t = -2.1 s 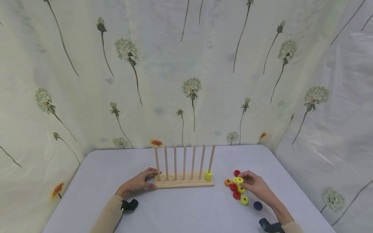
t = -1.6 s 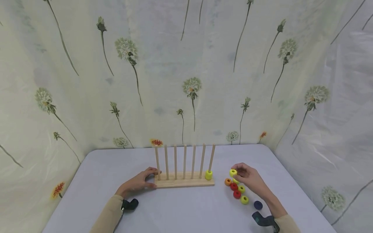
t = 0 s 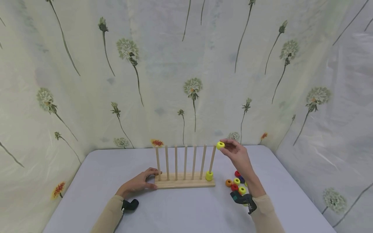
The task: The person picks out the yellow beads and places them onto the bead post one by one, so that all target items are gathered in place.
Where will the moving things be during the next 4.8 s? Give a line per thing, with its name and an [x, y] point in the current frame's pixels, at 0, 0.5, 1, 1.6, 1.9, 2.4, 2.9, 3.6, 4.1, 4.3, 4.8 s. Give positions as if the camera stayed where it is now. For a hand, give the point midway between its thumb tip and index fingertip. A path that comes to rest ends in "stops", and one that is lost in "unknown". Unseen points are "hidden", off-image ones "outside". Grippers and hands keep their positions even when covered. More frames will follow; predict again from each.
yellow bead: [220, 146] [218, 143] [216, 145] [216, 145] [215, 146] [210, 171] stops
right hand: [227, 144] [224, 142] [222, 143] [222, 144] [222, 144] [222, 144] [222, 145] [230, 150] [241, 160] [245, 163] [254, 168]

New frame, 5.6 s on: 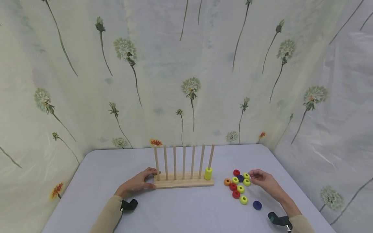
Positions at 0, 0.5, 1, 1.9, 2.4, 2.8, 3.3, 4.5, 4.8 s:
yellow bead: [247, 182] [247, 182] [247, 182] [247, 181] [246, 180] [240, 178] [234, 174] [224, 158] [222, 151]
right hand: [253, 174] [251, 178] [251, 179] [251, 179] [249, 177] [245, 175] [237, 171] [228, 156] [227, 150]

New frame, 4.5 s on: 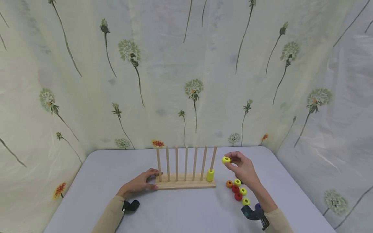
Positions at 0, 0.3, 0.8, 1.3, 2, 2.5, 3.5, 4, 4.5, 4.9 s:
yellow bead: [226, 160] [224, 153] [220, 146] [218, 144] [216, 145] [216, 146] [211, 169] stops
right hand: [231, 158] [229, 151] [225, 144] [223, 143] [222, 144] [221, 144] [224, 145] [230, 150] [240, 162] [247, 168]

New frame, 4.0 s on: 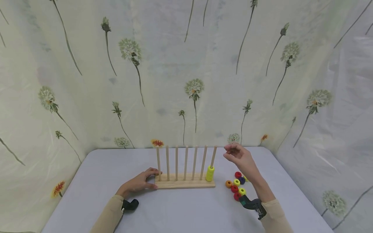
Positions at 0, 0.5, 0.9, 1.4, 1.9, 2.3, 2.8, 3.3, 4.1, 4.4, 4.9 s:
right hand: [230, 150] [240, 162] [247, 169] [252, 169] [254, 169] [253, 171] [251, 173] [250, 174] [251, 175] stops

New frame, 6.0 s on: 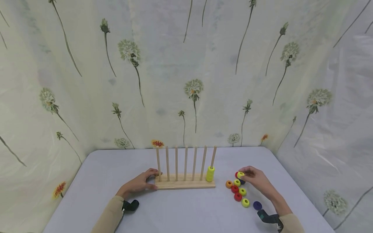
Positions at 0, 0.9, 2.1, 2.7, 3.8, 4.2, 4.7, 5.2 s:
yellow bead: [241, 175] [229, 168] [222, 148] [220, 145] [216, 145] [214, 151] [212, 166] [212, 166]
right hand: [244, 172] [234, 166] [226, 147] [225, 144] [222, 144] [221, 145] [222, 145] [225, 145]

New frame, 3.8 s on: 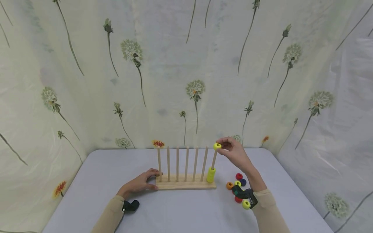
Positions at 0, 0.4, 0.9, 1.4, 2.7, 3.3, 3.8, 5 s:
yellow bead: [217, 146] [216, 152] [212, 167] stops
right hand: [223, 145] [223, 146] [223, 146] [226, 146] [248, 172] [252, 186] [252, 192] [250, 199]

